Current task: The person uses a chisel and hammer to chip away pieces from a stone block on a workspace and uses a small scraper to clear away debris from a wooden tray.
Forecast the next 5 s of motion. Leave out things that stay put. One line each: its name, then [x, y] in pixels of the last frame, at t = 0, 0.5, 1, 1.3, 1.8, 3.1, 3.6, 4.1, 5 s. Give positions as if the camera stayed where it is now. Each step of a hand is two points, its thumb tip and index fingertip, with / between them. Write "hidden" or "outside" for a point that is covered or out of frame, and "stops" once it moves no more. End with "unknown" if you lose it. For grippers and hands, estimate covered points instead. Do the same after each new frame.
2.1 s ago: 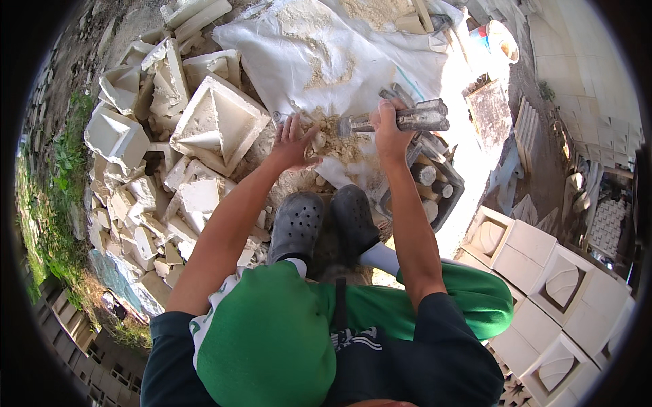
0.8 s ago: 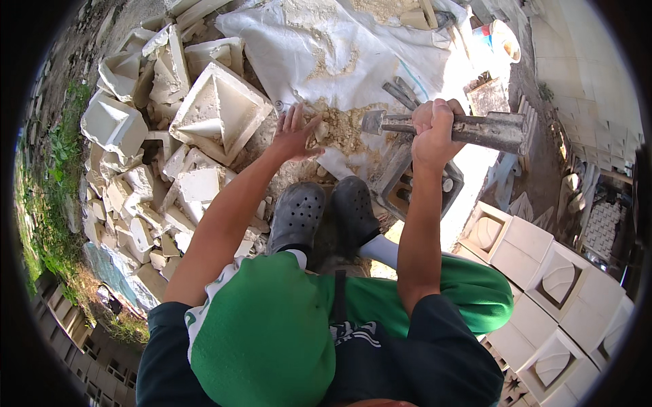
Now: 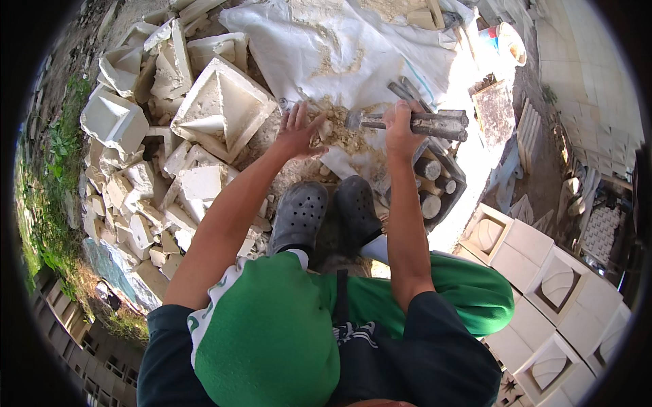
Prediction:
heavy metal tamping hammer: [410, 122] [418, 118] [406, 97] [407, 112] [401, 97] [434, 152] [428, 152] [428, 164] [401, 133]
right hand: [400, 101]/[403, 120] [409, 99]/[411, 118] [391, 83]/[396, 97] [378, 90]/[385, 112] [368, 80]/[375, 100] [432, 132]/[431, 150] [414, 132]/[414, 146] [413, 137]/[410, 153] [382, 118]/[379, 135]

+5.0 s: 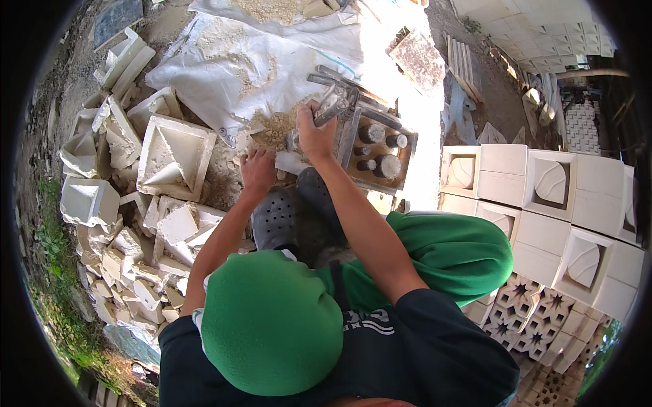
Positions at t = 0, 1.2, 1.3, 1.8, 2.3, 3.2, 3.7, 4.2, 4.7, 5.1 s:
heavy metal tamping hammer: [324, 112] [271, 107] [262, 114] [231, 113] [240, 122] [251, 128] [263, 112] [265, 109] [256, 122] [269, 120]
left hand: [271, 162]/[274, 156] [291, 102]/[287, 116] [289, 110]/[284, 125] [265, 97]/[259, 117] [265, 105]/[260, 124] [276, 114]/[270, 131] [287, 107]/[280, 125] [293, 100]/[285, 120] [292, 107]/[284, 128] [304, 108]/[296, 128]
right hand: [302, 107]/[305, 121] [401, 121]/[415, 117] [407, 137]/[423, 139] [416, 157]/[417, 158] stops

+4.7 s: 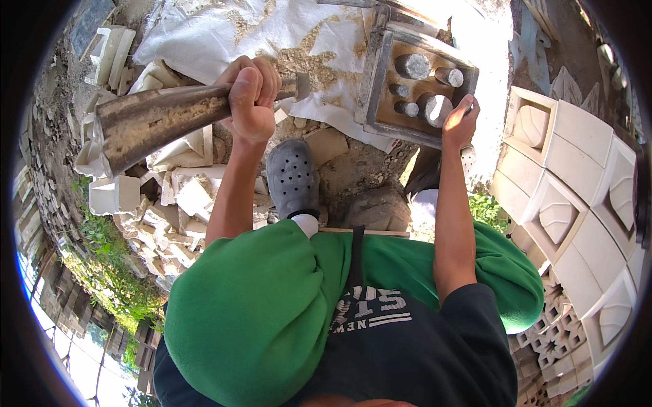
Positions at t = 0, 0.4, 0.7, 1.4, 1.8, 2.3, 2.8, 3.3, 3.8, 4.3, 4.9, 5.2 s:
heavy metal tamping hammer: [209, 105] [226, 95] [264, 77] [269, 82] [281, 61] [291, 52] [282, 52] [218, 53] [196, 76] [221, 85] [205, 67] [207, 86]
left hand: [254, 67]/[255, 94] [274, 62]/[274, 89] [295, 62]/[294, 84] [300, 63]/[295, 86] [314, 47]/[305, 71] [327, 43]/[315, 64] [323, 37]/[312, 60] [250, 23]/[250, 54] [236, 41]/[234, 71] [247, 57]/[246, 79] [231, 42]/[230, 66] [233, 60]/[233, 84]

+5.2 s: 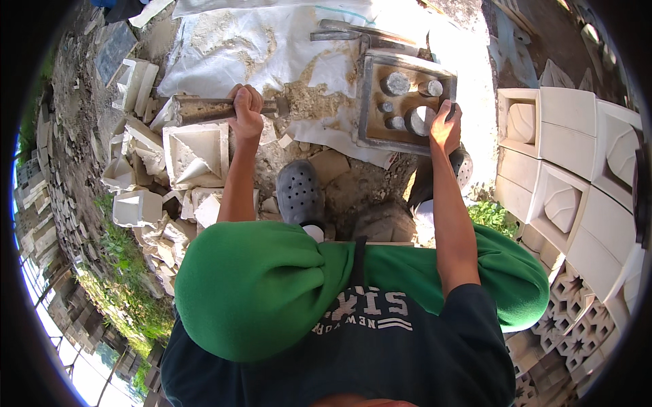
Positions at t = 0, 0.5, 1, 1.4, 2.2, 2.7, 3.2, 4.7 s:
heavy metal tamping hammer: [224, 107] [233, 96] [228, 104] [237, 121] [242, 75] [256, 78] [274, 89] [312, 97]
left hand: [244, 86]/[245, 106] [251, 82]/[250, 102] [241, 85]/[243, 105] [251, 107]/[255, 125] [264, 58]/[262, 79] [274, 67]/[271, 88] [305, 72]/[300, 95] [341, 85]/[331, 103]

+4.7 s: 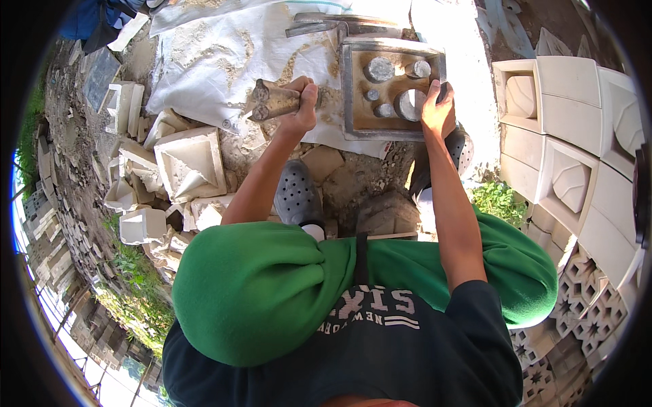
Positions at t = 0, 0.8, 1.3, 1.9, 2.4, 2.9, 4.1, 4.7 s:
heavy metal tamping hammer: [285, 100] [211, 115] [224, 119] [208, 121] [202, 136] [203, 128] [204, 117] [180, 145]
small metal trowel: [316, 27] [316, 27] [316, 27] [308, 29] [316, 38] outside [343, 111] [304, 99]
left hand: [313, 83]/[306, 102] [234, 85]/[242, 108] [238, 98]/[247, 114] [223, 99]/[229, 117] [209, 110]/[221, 124] [215, 104]/[223, 120] [220, 96]/[225, 112] [188, 116]/[200, 131]
right hand: [436, 82]/[448, 85] [447, 87]/[453, 86] [444, 86]/[453, 86] [310, 25]/[317, 22] [314, 40]/[310, 32] outside [333, 143]/[348, 137] [310, 132]/[320, 122]

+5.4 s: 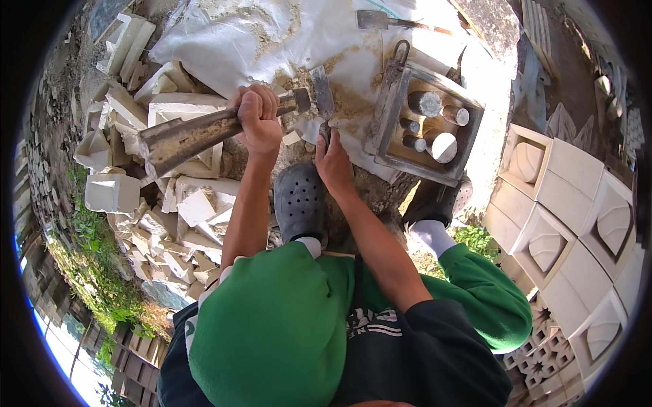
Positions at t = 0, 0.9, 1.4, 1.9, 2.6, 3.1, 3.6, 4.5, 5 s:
heavy metal tamping hammer: [226, 122] [238, 117] [228, 130] [238, 98] [229, 84] [190, 103] [213, 82] [231, 81] [195, 122]
small metal trowel: [323, 102] [320, 100] [321, 102] [322, 103] [323, 99] [355, 129] [333, 146] [329, 122] [327, 113]
left hand: [249, 94]/[255, 116] [260, 91]/[260, 110] [259, 87]/[259, 107] [265, 73]/[263, 94] [257, 58]/[254, 79] [225, 69]/[224, 94] [243, 59]/[243, 79] [263, 57]/[262, 79] [226, 87]/[230, 109]
right hand: [321, 138]/[332, 129] [318, 136]/[331, 127] [319, 136]/[332, 127] [319, 135]/[332, 128] [320, 137]/[333, 127] [360, 165]/[368, 152] [348, 170]/[346, 171] [335, 153]/[344, 145] [333, 150]/[342, 139]

